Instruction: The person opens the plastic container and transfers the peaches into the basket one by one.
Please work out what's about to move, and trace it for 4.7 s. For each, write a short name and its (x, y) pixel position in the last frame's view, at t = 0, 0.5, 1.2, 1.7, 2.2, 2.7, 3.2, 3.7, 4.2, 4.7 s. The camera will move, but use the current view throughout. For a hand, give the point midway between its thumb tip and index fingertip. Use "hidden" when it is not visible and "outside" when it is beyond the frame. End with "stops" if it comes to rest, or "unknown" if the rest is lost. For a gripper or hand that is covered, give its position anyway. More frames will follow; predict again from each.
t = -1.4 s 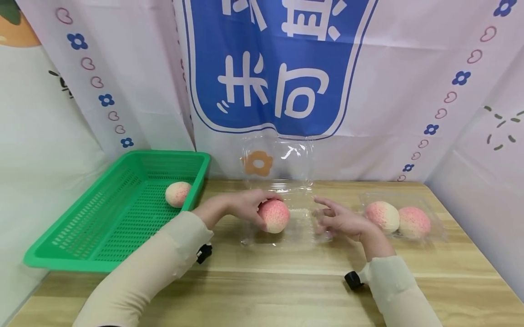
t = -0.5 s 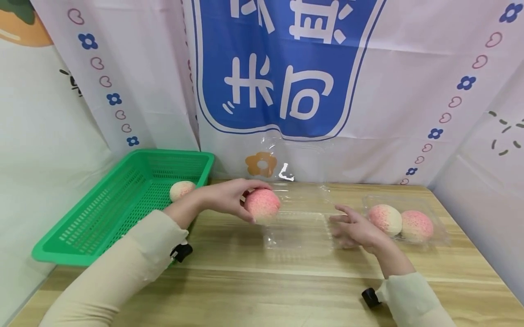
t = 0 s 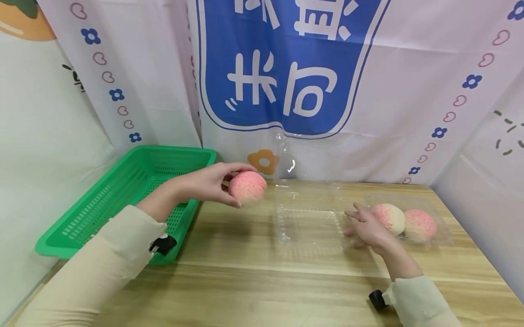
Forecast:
pink peach: (247, 188) (215, 172) (157, 185) (161, 194) (163, 203) stops
clear plastic clamshell container: (309, 204) (318, 205) stops
left hand: (244, 189) (210, 171) (155, 184) (156, 193) (158, 201) (158, 199) (213, 167) (297, 169) (337, 187) (365, 202)
right hand: (346, 213) (357, 212) (360, 215) (356, 217) (356, 216) (364, 208) (380, 199) (397, 194) (429, 189) (450, 200)

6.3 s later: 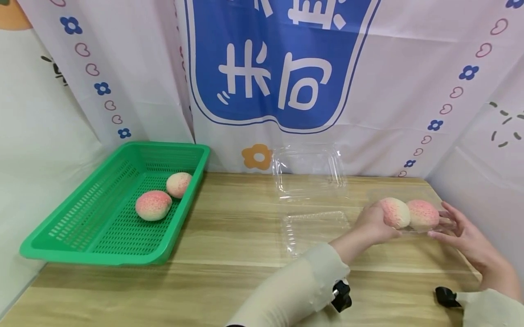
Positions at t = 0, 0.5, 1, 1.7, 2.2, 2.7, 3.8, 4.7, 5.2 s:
clear plastic clamshell container: (313, 204) (313, 204) (313, 204) (313, 204) (313, 204) (313, 204) (313, 204) (345, 219) (346, 214)
clear plastic clamshell container: (409, 214) (413, 204) (413, 195) (386, 183) (345, 175) (313, 180) (248, 193) (268, 199) (264, 202)
pale yellow peach with pink blush: (394, 213) (396, 203) (396, 195) (368, 182) (327, 177) (296, 185) (232, 197) (253, 204) (249, 208)
pink and cream peach: (423, 215) (428, 204) (430, 195) (402, 182) (358, 174) (328, 182) (264, 197) (283, 203) (278, 208)
left hand: (386, 220) (386, 207) (378, 193) (349, 185) (305, 181) (272, 188) (208, 195) (229, 205) (227, 207)
right hand: (429, 215) (433, 205) (435, 195) (404, 183) (360, 174) (328, 183) (272, 200) (288, 203) (285, 207)

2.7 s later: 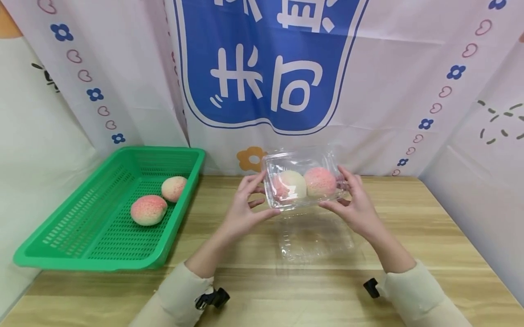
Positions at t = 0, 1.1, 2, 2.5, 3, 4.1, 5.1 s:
clear plastic clamshell container: (312, 216) (312, 216) (335, 221) (328, 218) stops
clear plastic clamshell container: (304, 182) (241, 194) (262, 200) (258, 204) (261, 205) (260, 204) (263, 201)
pale yellow peach with pink blush: (289, 186) (226, 200) (248, 206) (244, 210) (247, 210) stops
pink and cream peach: (320, 183) (258, 201) (277, 206) (272, 210) (273, 211) hidden (273, 204)
left hand: (266, 190) (203, 199) (224, 208) (222, 210) (226, 208) (226, 214) (228, 214)
right hand: (322, 183) (266, 201) (283, 204) (280, 208) (284, 208) (235, 212) (236, 212)

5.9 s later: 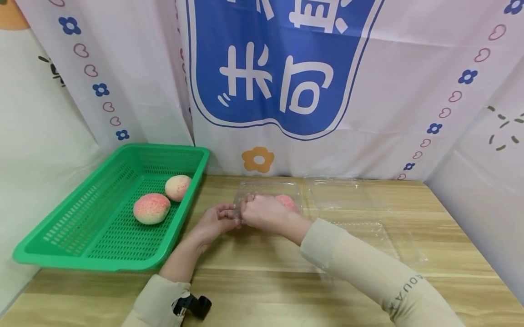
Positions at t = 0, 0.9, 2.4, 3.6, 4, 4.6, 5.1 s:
clear plastic clamshell container: (269, 203) (268, 204) (267, 201) (263, 201) (262, 199) (261, 190) (259, 184)
right hand: (238, 209) (260, 203) (280, 201) (278, 193) (276, 181) (276, 157) (278, 146)

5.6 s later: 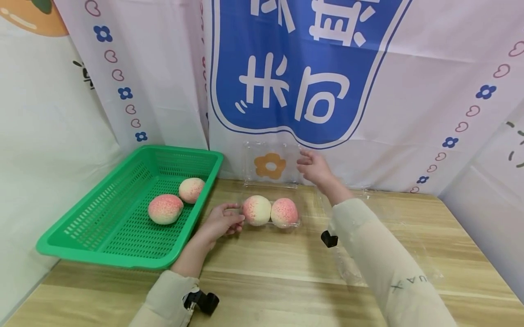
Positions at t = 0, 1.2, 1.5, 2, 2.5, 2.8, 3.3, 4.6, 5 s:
left hand: (234, 211) (236, 211) (236, 210) (233, 205) (248, 195) (251, 197) (257, 203) (256, 203) (253, 200)
right hand: (292, 159) (288, 176) (286, 190) (288, 202) (287, 206) unknown

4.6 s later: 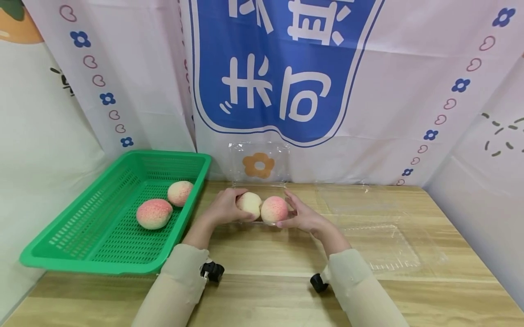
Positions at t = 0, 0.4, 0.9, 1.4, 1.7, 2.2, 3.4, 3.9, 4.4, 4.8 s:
pale yellow peach with pink blush: (249, 205) (247, 205) (249, 196) (255, 180) (252, 175) (228, 168) (178, 156) (172, 161) (163, 166) (154, 173)
left hand: (246, 203) (242, 201) (243, 193) (249, 177) (246, 173) (222, 165) (174, 152) (167, 157) (159, 161) (150, 167)

